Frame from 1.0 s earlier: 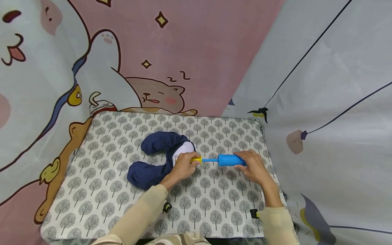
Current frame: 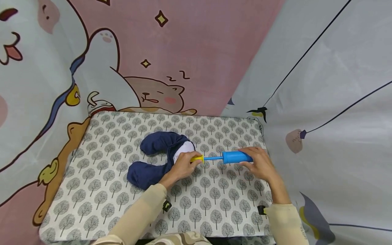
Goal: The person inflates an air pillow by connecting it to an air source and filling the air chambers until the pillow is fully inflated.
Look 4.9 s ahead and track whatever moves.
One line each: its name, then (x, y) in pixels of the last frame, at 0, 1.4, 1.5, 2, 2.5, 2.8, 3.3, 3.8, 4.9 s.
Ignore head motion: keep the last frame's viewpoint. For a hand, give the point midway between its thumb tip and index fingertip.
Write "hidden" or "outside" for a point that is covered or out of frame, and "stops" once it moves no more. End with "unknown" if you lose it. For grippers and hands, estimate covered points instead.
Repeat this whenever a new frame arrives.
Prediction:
blue hand pump with yellow nozzle: (227, 157) (225, 158) (228, 158) (221, 157) (214, 159) (225, 157) (222, 155) (213, 159) (215, 157)
right hand: (244, 157) (242, 158) (246, 157) (236, 157) (227, 158) (241, 157) (237, 155) (227, 159) (227, 158)

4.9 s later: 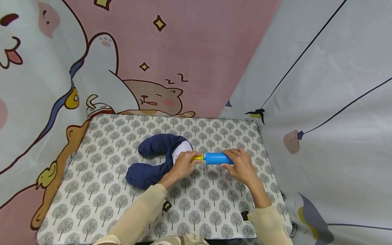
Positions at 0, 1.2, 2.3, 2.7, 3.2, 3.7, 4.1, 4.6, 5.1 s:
blue hand pump with yellow nozzle: (213, 159) (214, 160) (224, 159) (214, 159) (222, 160) (232, 159) (221, 158) (217, 159) (233, 157)
right hand: (226, 159) (227, 160) (241, 159) (226, 160) (238, 159) (250, 159) (236, 158) (231, 159) (252, 157)

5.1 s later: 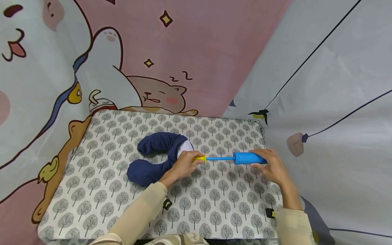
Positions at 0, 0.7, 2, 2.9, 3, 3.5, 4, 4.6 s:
blue hand pump with yellow nozzle: (236, 158) (219, 158) (229, 161) (213, 159) (216, 161) (234, 161) (216, 161) (216, 162)
right hand: (255, 158) (233, 159) (245, 162) (226, 161) (231, 162) (251, 162) (229, 163) (230, 164)

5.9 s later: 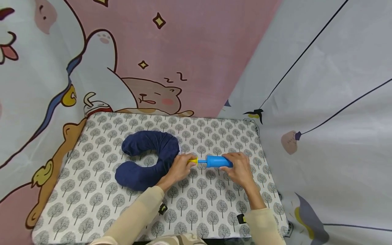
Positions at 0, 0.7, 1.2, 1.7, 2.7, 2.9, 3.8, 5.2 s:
blue hand pump with yellow nozzle: (213, 161) (217, 163) (225, 162) (212, 162) (228, 162) (227, 161) (205, 161) (208, 164)
right hand: (226, 163) (231, 163) (242, 162) (227, 163) (244, 162) (244, 162) (216, 161) (202, 164)

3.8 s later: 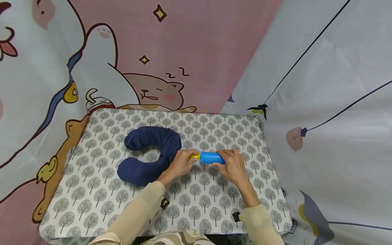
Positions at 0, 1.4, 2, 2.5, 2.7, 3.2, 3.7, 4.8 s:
left hand: (203, 157) (202, 160) (202, 160) (192, 157) (190, 156) (183, 152) (175, 153) (181, 159)
right hand: (219, 158) (205, 161) stops

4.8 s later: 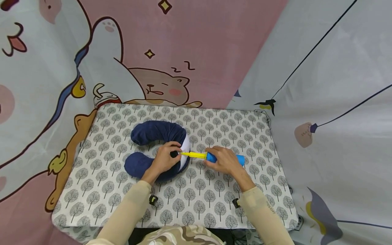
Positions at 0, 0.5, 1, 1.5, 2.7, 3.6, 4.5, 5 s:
blue hand pump with yellow nozzle: (214, 157) (213, 157) (213, 157) (214, 157) (215, 158) (220, 158) (239, 144) (234, 142)
right hand: (209, 157) (209, 157) (209, 157) (209, 157) (210, 158) (216, 157) (239, 138) (235, 137)

